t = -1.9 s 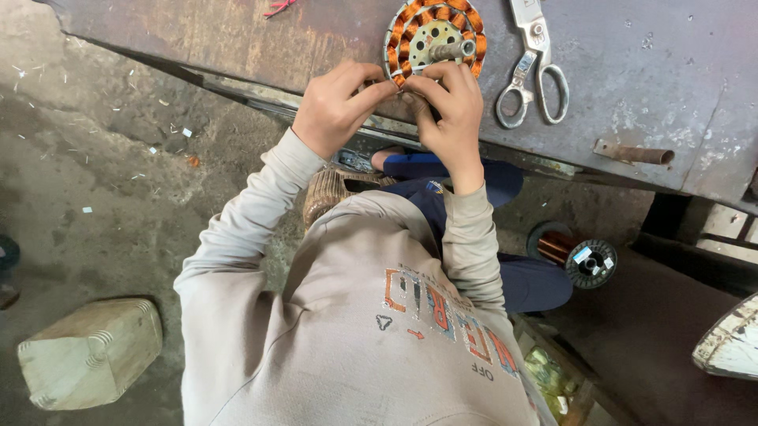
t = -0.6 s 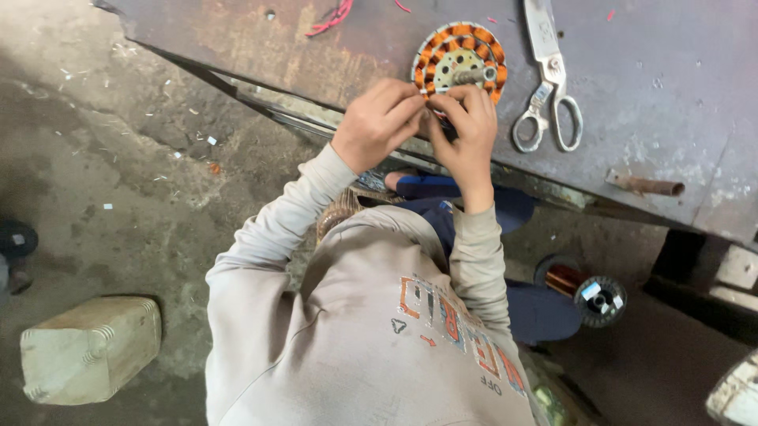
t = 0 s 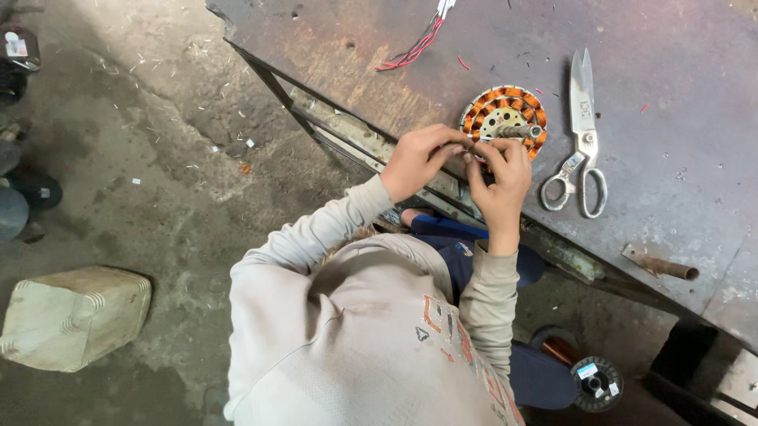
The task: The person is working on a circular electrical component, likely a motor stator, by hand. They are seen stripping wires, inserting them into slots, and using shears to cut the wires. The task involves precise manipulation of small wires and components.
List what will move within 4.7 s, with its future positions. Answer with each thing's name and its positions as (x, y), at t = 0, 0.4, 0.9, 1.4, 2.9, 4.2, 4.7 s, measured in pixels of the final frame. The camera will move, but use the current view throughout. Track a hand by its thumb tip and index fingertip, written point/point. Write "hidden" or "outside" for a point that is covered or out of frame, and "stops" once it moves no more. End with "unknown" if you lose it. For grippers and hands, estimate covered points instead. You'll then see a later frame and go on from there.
left hand: (453, 152)/(462, 139) (452, 153)/(464, 144) (464, 143)/(461, 157) (457, 151)/(470, 141) (465, 147)/(462, 144) (443, 155)/(457, 142) (461, 153)/(458, 155)

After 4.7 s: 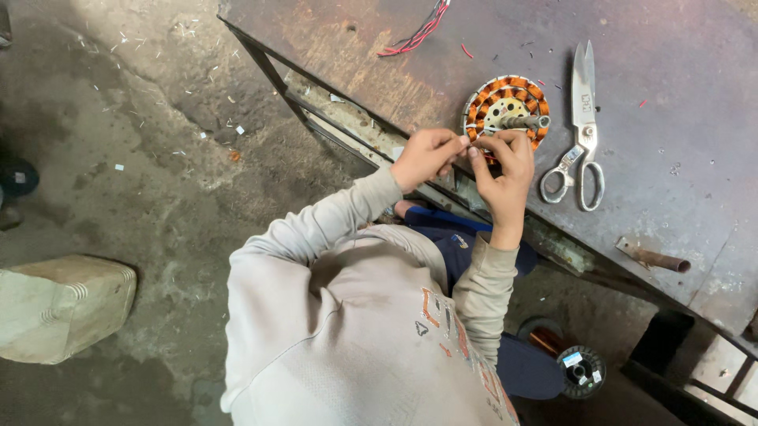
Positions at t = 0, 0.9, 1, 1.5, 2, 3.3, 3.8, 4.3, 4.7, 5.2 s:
copper-wound motor stator with shaft: (506, 116) (509, 115) (509, 115) (524, 112) (522, 113) (520, 114) (514, 118) (510, 113) (513, 115) (516, 117)
left hand: (465, 142)/(462, 143) (472, 136)/(466, 149) (469, 140)/(467, 151) (472, 147)/(481, 139) (473, 149)/(472, 134) (478, 137)/(472, 152) (501, 150)/(492, 136) (489, 135)/(494, 127) (485, 138)/(500, 119) (491, 144)/(483, 120)
right hand: (473, 151)/(479, 143) (480, 150)/(485, 142) (482, 152)/(489, 144) (486, 151)/(495, 142) (486, 152)/(494, 141) (488, 152)/(496, 145) (520, 144)/(540, 134) (515, 139)/(532, 133) (528, 112)/(537, 102) (560, 99)/(570, 97)

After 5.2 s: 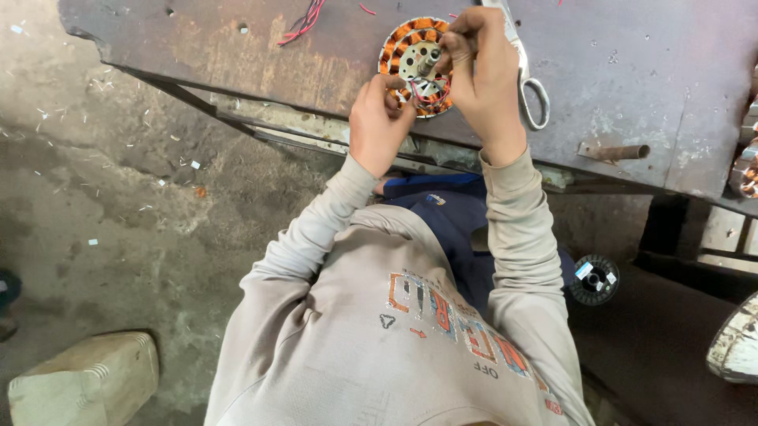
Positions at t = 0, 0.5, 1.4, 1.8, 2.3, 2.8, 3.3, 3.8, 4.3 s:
copper-wound motor stator with shaft: (423, 66) (430, 68) (436, 65) (442, 69) (444, 61) (446, 64) (455, 67) (447, 67) (447, 65)
left hand: (415, 102)/(398, 81) (408, 89)/(410, 61) (421, 64)/(422, 55) (419, 58)/(425, 55) (426, 50)/(434, 45) (432, 60)/(433, 49) (436, 54)/(450, 45) (440, 60)/(444, 47) (433, 79)/(429, 44)
right hand: (451, 33)/(460, 26) (469, 34)/(481, 29) (481, 51)/(491, 46) (502, 42)/(512, 38) (517, 38)/(525, 35) (522, 40)/(529, 35) (540, 38)/(544, 35) (554, 38)/(555, 34) (550, 38)/(554, 35)

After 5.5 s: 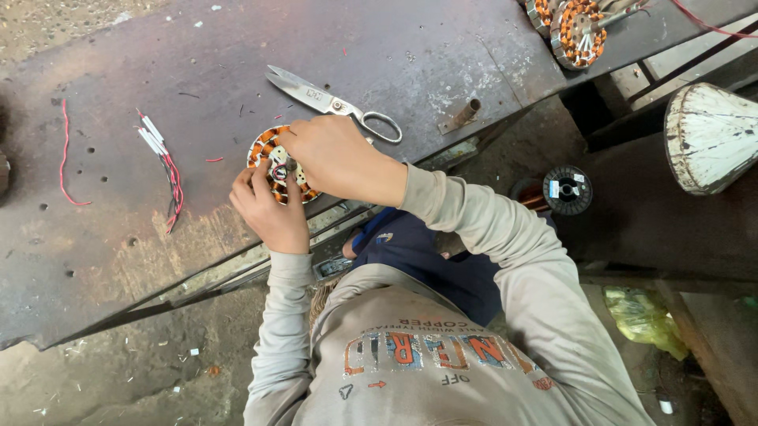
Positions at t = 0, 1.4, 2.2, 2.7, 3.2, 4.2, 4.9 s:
left hand: (291, 178)/(267, 161) (291, 174)/(278, 163) (287, 171)/(281, 160) (287, 175)/(272, 155) (286, 179)/(269, 167) (276, 181)/(266, 162) (293, 175)/(283, 159)
right hand: (304, 166)/(291, 145) (303, 170)/(297, 145) (305, 167)/(297, 143) (307, 173)/(296, 139) (300, 149)/(300, 137) (259, 152)/(269, 163) (265, 145)/(274, 154)

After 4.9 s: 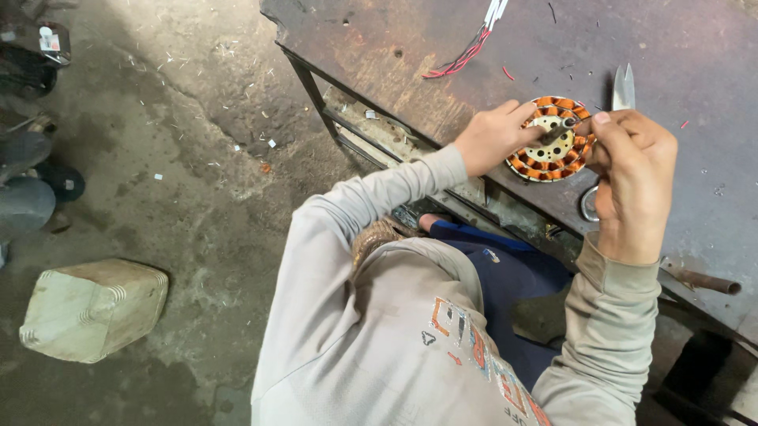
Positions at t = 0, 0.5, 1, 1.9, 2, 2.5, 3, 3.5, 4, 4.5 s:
copper-wound motor stator with shaft: (548, 140) (550, 131) (549, 135) (553, 125) (554, 122) (554, 123) (557, 122) (556, 124) (560, 122) (553, 125)
thin black wire: (584, 120) (592, 115) (604, 121) (595, 71) stops
left hand: (528, 146)/(542, 129) (527, 132)/(542, 118) (529, 133)/(536, 125) (532, 120)/(539, 110) (535, 120)/(541, 108) (538, 122)/(545, 112) (544, 126)/(544, 117) (544, 129)/(547, 119) (540, 138)/(540, 132) (537, 134)/(539, 124)
right hand: (603, 117)/(591, 129) (611, 117)/(599, 131) (627, 122)/(613, 136) (594, 114)/(595, 104) (586, 111)/(588, 102) (590, 113)/(594, 102) (594, 112)/(599, 102) (590, 115)/(596, 104) (595, 117)/(599, 108) (586, 118)/(594, 108)

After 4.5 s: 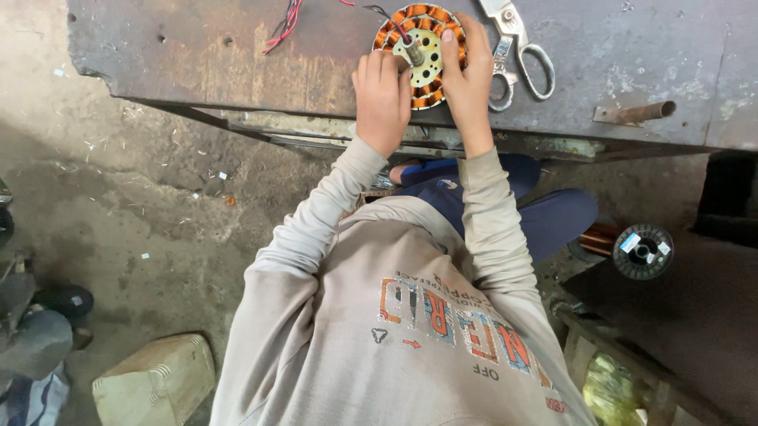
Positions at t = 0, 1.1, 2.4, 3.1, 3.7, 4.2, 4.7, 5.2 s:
copper-wound motor stator with shaft: (420, 56) (425, 47) (428, 68) (488, 90) (467, 98) (465, 90) (460, 77) (452, 72)
thin black wire: (374, 8) (374, 8) outside outside outside outside stops
left hand: (407, 73)/(403, 63) (414, 67)/(406, 58) (459, 61)/(462, 45) (470, 110)/(478, 87) (476, 98)/(485, 93) (478, 84)/(481, 69) (472, 75)/(475, 53) (467, 63)/(467, 51)
right hand: (448, 32)/(454, 15) (458, 26)/(469, 6) (475, 8)/(457, 19) (515, 49)/(485, 58) outside (578, 56)/(591, 40) (528, 79)/(538, 69) (569, 73)/(557, 78)

